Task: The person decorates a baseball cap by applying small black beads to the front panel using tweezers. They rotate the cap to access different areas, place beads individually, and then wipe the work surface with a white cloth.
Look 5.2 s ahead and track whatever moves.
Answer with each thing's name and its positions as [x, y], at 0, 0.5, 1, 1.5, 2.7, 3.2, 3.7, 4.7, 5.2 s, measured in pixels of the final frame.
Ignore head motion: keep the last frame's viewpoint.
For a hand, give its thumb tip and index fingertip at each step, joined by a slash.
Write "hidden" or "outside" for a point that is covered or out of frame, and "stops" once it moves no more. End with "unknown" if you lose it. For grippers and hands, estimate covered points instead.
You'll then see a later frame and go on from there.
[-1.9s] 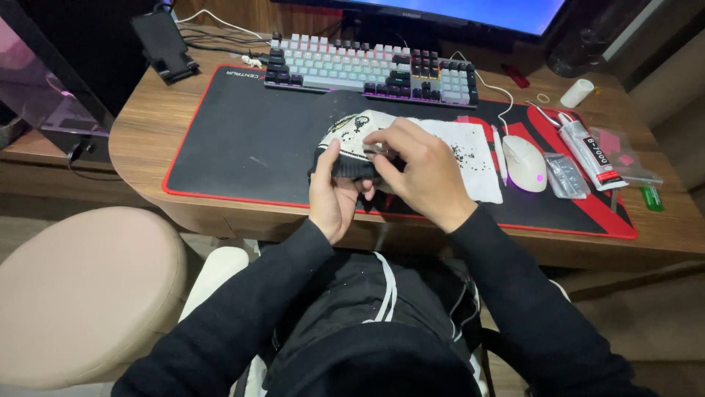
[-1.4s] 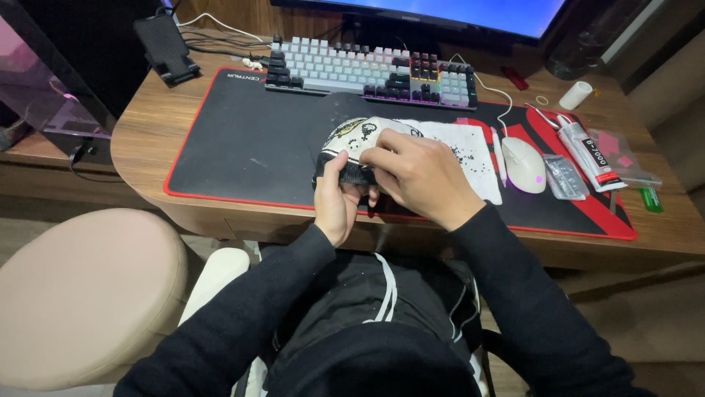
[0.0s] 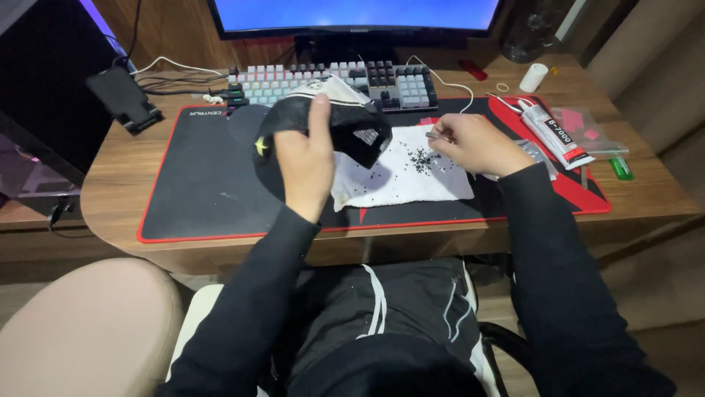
black and white baseball cap with yellow graffiti: [322, 128] [323, 143] [357, 126] [372, 108] [342, 161] [347, 125] [351, 124] [350, 137] [348, 152]
small metal tweezers: [438, 136] hidden hidden hidden [407, 126] hidden hidden hidden hidden
left hand: [321, 100]/[326, 110] [275, 91]/[283, 104] [277, 70]/[308, 80] [304, 78]/[328, 105] [283, 88]/[289, 104] [255, 69]/[257, 107] [260, 74]/[283, 93] [262, 69]/[251, 122] [289, 77]/[304, 102]
right hand: [436, 145]/[439, 144] [416, 105]/[392, 123] [417, 126]/[421, 128] [426, 114]/[427, 102] [373, 138]/[364, 136] [407, 109]/[380, 109] [411, 113]/[378, 111] [413, 122]/[379, 112] [401, 135]/[372, 123]

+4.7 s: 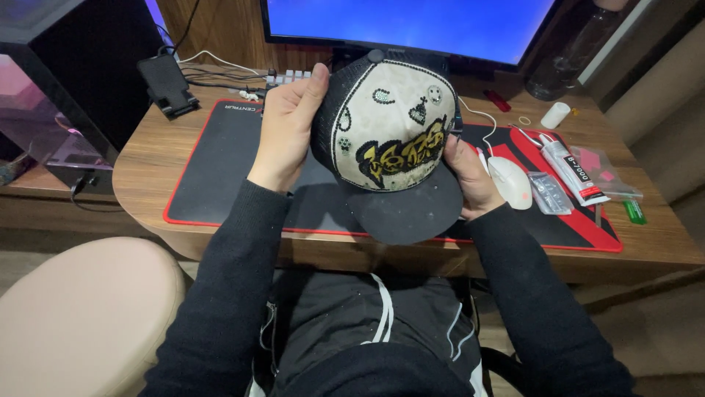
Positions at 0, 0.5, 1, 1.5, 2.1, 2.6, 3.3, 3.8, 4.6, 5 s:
black and white baseball cap with yellow graffiti: [388, 143] [385, 157] [386, 158] [385, 159] [378, 166] [370, 180] [368, 183] [363, 177] [360, 170] [359, 179]
left hand: [323, 69]/[301, 117] [347, 79]/[354, 105] [358, 82]/[367, 96] [363, 85]/[369, 95] [346, 82]/[326, 120] [346, 87]/[336, 108] [343, 92]/[348, 104] [341, 86]/[347, 95] [335, 82]/[335, 112] [342, 91]/[345, 106]
right hand: [448, 138]/[413, 125] [435, 148]/[405, 135] [435, 151]/[402, 144] [431, 156]/[400, 148] [425, 172]/[398, 156] [408, 188]/[389, 173] [406, 192]/[386, 178] [402, 181]/[382, 173] [402, 168]/[384, 166] [398, 188]/[384, 185]

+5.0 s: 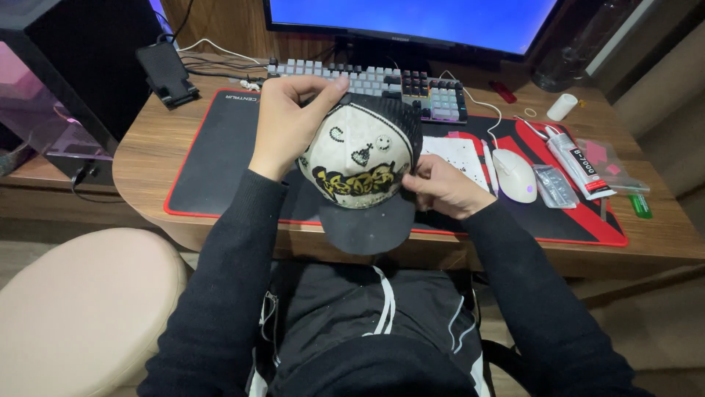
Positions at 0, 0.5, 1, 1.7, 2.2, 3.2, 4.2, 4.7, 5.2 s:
black and white baseball cap with yellow graffiti: [361, 171] [354, 183] [355, 200] stops
small metal tweezers: hidden hidden [457, 152] [414, 159] [414, 159] [412, 160] [414, 160] [409, 162] [407, 162]
left hand: [345, 79]/[348, 95] [348, 94]/[350, 96] [364, 113]/[366, 113] [350, 120]/[353, 119] [352, 120]/[354, 117] [347, 108]/[348, 111] [382, 112]/[372, 93] [386, 207]/[383, 140] [385, 207]/[391, 146]
right hand: [401, 180]/[387, 177] [388, 198]/[385, 189] [429, 168]/[433, 140] [391, 164]/[387, 149] [391, 163]/[389, 153] [390, 162]/[388, 157] [408, 168]/[400, 157] [408, 162]/[403, 166] [413, 160]/[408, 163]

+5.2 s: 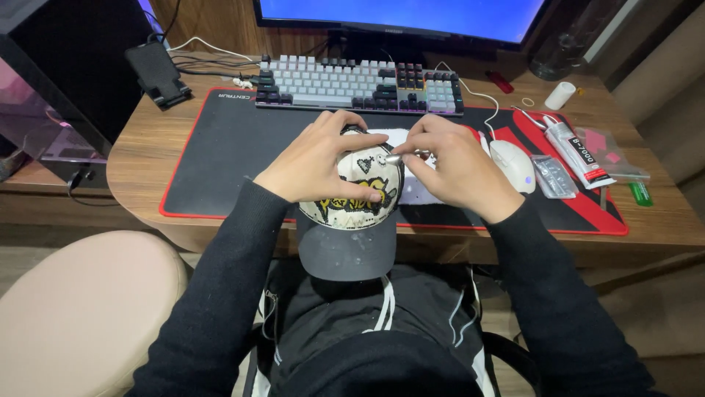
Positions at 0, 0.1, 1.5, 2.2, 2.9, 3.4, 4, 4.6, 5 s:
black and white baseball cap with yellow graffiti: [348, 201] [348, 201] [348, 204] [347, 204] [349, 203] [357, 179] [398, 133] [368, 194] [334, 176]
small metal tweezers: [401, 158] [400, 158] [391, 150] [410, 143] [430, 136] hidden hidden [427, 124] [379, 181]
left hand: [380, 204]/[384, 141] [380, 204]/[384, 141] [381, 201]/[382, 139] [383, 190]/[386, 141] [351, 123]/[358, 111] [340, 95]/[338, 111] [397, 148]/[375, 119] [361, 190]/[356, 171] [371, 207]/[357, 181]
right hand: [407, 155]/[402, 158] [407, 155]/[404, 161] [395, 151]/[394, 151] [387, 155]/[391, 157] [411, 132]/[412, 133] [431, 111]/[433, 109] [448, 114]/[444, 120] [420, 122]/[422, 128] [385, 180]/[382, 183]

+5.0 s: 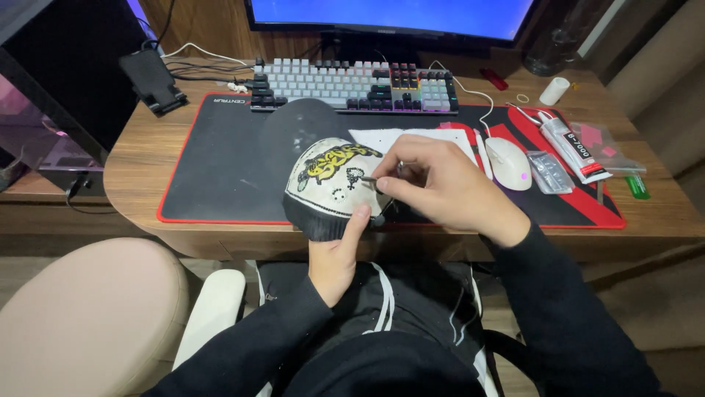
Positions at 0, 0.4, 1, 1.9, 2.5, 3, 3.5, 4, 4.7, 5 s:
black and white baseball cap with yellow graffiti: [328, 176] [326, 181] [326, 186] [325, 188] [325, 188] [325, 187] [324, 191] [320, 191] stops
small metal tweezers: [372, 180] [366, 193] [354, 193] [355, 192] [358, 193] [360, 192] [356, 196] [355, 195] stops
left hand: [366, 207]/[352, 181] [365, 207]/[353, 182] [346, 203]/[333, 177] [351, 203]/[348, 178] [354, 204]/[353, 178] [355, 204]/[353, 176] [357, 209]/[360, 182] [366, 207]/[363, 186] stops
right hand: [378, 179]/[376, 182] [375, 192]/[375, 199] [361, 191]/[369, 202] [365, 194]/[370, 204] [367, 192]/[374, 202] [369, 191]/[377, 204] [366, 194]/[376, 209] [370, 193]/[375, 213] [368, 194]/[372, 215] [363, 194]/[365, 207]

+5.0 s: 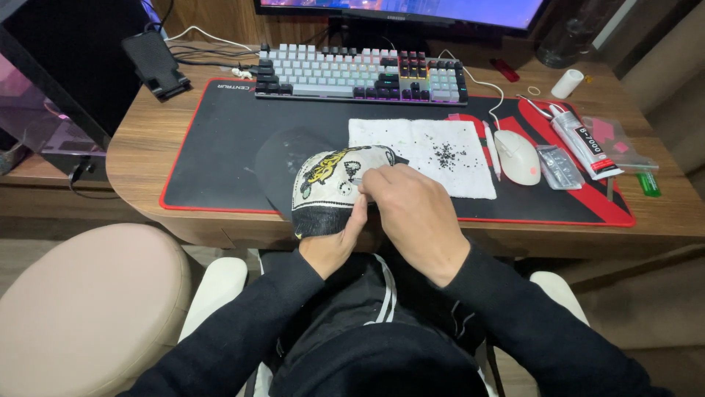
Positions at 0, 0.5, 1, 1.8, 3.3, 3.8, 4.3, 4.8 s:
small metal tweezers: [358, 183] hidden hidden hidden hidden [380, 161] [367, 175] [366, 182]
right hand: [371, 184]/[372, 198] [376, 181]/[377, 203] [369, 184]/[378, 199] [369, 186]/[380, 201] [435, 143]/[444, 148] [384, 164]/[385, 152] [369, 175]/[369, 170] [366, 178]/[373, 180]

